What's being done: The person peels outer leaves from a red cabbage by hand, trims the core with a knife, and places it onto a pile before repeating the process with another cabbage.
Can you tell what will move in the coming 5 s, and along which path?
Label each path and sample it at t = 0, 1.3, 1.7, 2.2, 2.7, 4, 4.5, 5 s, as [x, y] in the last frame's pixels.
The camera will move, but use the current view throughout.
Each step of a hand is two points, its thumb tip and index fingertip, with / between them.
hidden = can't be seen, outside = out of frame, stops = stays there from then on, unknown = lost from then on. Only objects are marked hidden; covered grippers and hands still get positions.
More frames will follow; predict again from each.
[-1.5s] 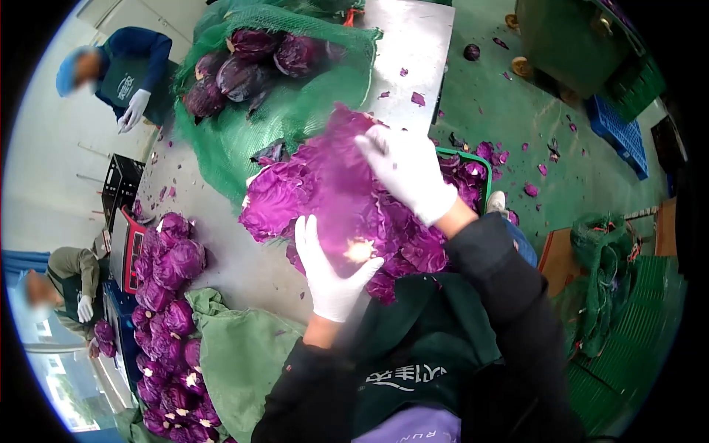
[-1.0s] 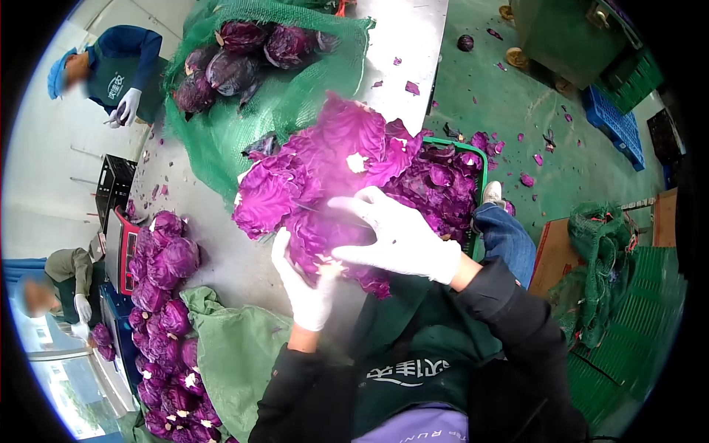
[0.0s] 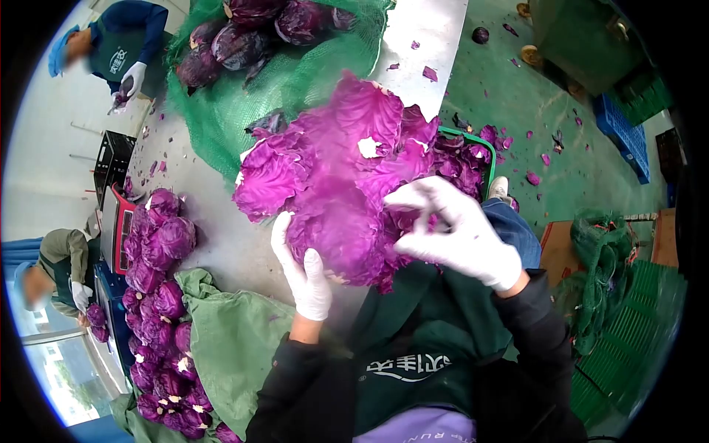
red cabbage: [336, 237] [342, 222] [341, 220] [347, 220] [349, 222] [348, 222] [350, 218] [348, 216]
curved knife with wooden handle: [417, 215] [358, 229] [390, 177] [376, 186] [361, 195] [430, 155] [379, 211] [389, 186]
left hand: [311, 249]/[285, 215] [316, 206]/[302, 187] [318, 213]/[301, 185] [320, 217]/[303, 188] [324, 218]/[303, 187] [319, 213]/[301, 185] [318, 202]/[304, 177] [321, 199]/[306, 175]
right hand: [402, 246]/[393, 203] [367, 227]/[352, 194] [370, 198]/[372, 158] [402, 215]/[379, 171] [353, 215]/[351, 178] [417, 182]/[418, 138] [382, 227]/[381, 198] [380, 198]/[383, 191]

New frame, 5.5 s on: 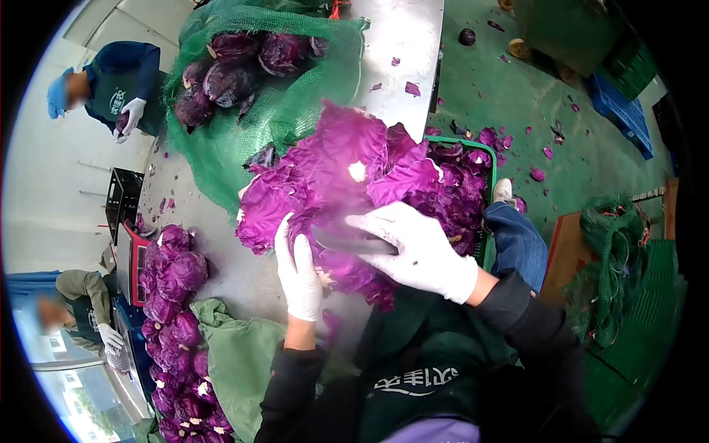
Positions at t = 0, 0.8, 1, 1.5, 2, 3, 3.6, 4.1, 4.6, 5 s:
red cabbage: [336, 246] [340, 238] [339, 238] [335, 232] [338, 234] [341, 234] [337, 238] [338, 231] [336, 232] [326, 248]
curved knife with wooden handle: [370, 246] [381, 235] [382, 247] [426, 204] [370, 242] [393, 226] [373, 269] [453, 210] [451, 232] [437, 210]
left hand: [301, 235]/[291, 216] [315, 226]/[299, 207] [317, 226]/[298, 205] [309, 226]/[294, 208] [314, 224]/[296, 205] [324, 224]/[300, 208] [318, 219]/[300, 202] [298, 207]/[296, 197] [296, 206]/[300, 197] [277, 223]/[290, 207]
right hand: [363, 252]/[356, 223] [375, 245]/[378, 228] [386, 246]/[379, 235] [413, 216]/[414, 196] [383, 242]/[378, 232] [365, 244]/[376, 230] [369, 277]/[359, 237] [411, 223]/[410, 206] [416, 239]/[416, 232] [414, 210]/[411, 214]

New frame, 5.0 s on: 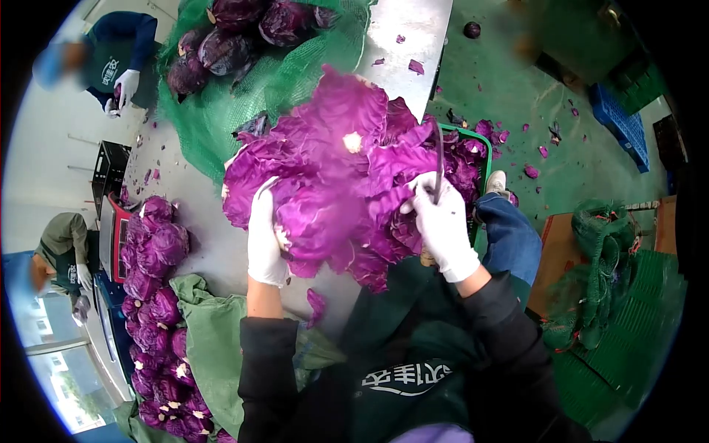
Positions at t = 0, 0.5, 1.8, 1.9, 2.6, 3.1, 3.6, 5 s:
red cabbage: [316, 221] [292, 234] [305, 279] [311, 288] [335, 287] [346, 275] [342, 219] [272, 306]
curved knife with wooden handle: [438, 188] [421, 137] [416, 237] [472, 212] [432, 239] [410, 253] [380, 212] [373, 263]
left hand: [264, 191]/[279, 176] [261, 221]/[265, 198] [347, 266]/[339, 230] [335, 266]/[349, 230] [297, 246]/[324, 237] [311, 240]/[315, 190] [345, 238]/[313, 176] [293, 295]/[299, 244]
right hand: [413, 186]/[409, 190] [396, 126]/[396, 134] [356, 266]/[357, 269] [427, 188]/[412, 205] [390, 309]/[389, 299] [362, 280]/[367, 225] [344, 242]/[352, 181] [318, 301]/[309, 259]

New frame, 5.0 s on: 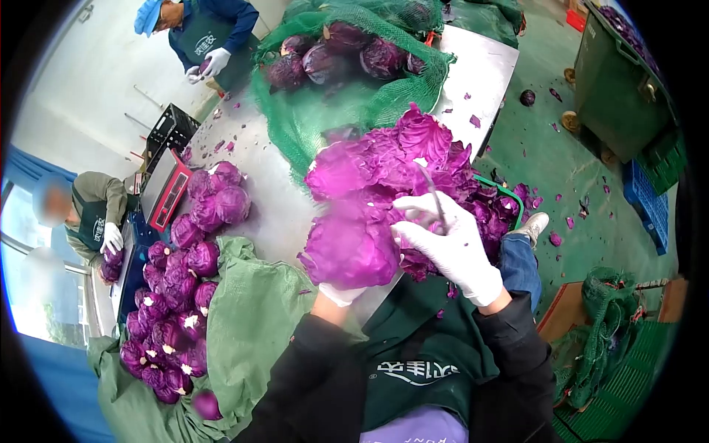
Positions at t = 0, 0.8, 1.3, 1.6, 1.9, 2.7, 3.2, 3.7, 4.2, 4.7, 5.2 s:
red cabbage: [350, 246] [353, 242] [358, 242] [355, 242] [358, 242] [373, 262] [375, 265] [361, 262] [216, 261] [114, 282] hidden
curved knife with wooden handle: [440, 216] [464, 215] [425, 245] [445, 246] [465, 244] [373, 272] [443, 218] [405, 259] [410, 268] [416, 272] [405, 260]
left hand: [364, 247]/[375, 215] [317, 232]/[323, 212] [326, 230]/[321, 211] [313, 227]/[333, 214] [313, 221]/[337, 207] [340, 234]/[373, 230] [341, 239]/[376, 230] [313, 245]/[360, 235] [176, 267]/[199, 240] [114, 273]/[102, 288] [137, 269]/[126, 279]
right hand: [399, 234]/[398, 209] [441, 197]/[437, 204] [400, 251]/[400, 233] [424, 238]/[416, 222] [429, 244]/[428, 227] [373, 257]/[366, 243] [417, 218]/[413, 207] [392, 227]/[393, 250] [391, 242]/[384, 243] [403, 254]/[399, 262] [389, 245]/[382, 249]

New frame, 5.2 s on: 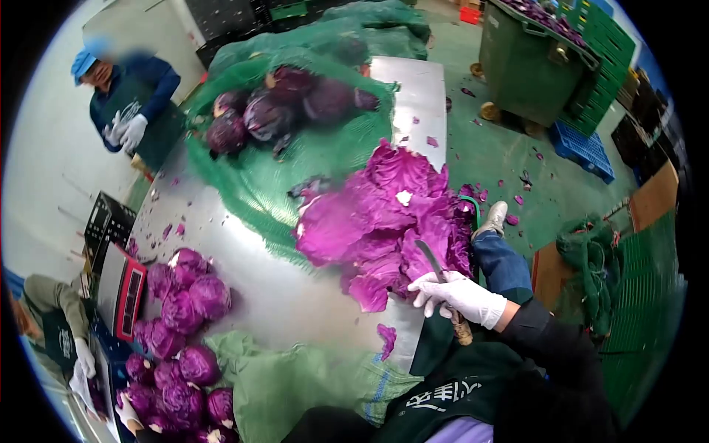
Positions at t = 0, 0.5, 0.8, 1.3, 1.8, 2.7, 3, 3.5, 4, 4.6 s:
curved knife with wooden handle: [445, 290] [443, 249] [479, 233] [500, 238] [499, 257] [454, 228] [309, 339] [343, 327] hidden hidden
heap of loose purple cabbage leaves: [382, 225] [381, 220] [418, 211] [453, 204] [437, 212] [424, 258] stops
left hand: [122, 390]/[114, 402] [330, 256]/[307, 206] [413, 229]/[403, 186] [479, 200]/[489, 174] [476, 224]/[460, 188] [441, 263]/[428, 233] [312, 356]/[291, 330] [409, 261]/[366, 247] [410, 268]/[374, 238] [406, 276]/[365, 243]
right hand: [420, 284]/[410, 291] [422, 266]/[428, 226] [449, 252]/[457, 218] [486, 224]/[477, 221] [497, 229]/[484, 230] [525, 231]/[509, 213] [514, 257]/[503, 259] [561, 259]/[554, 260] [553, 283]/[548, 285] [576, 261]/[570, 264]

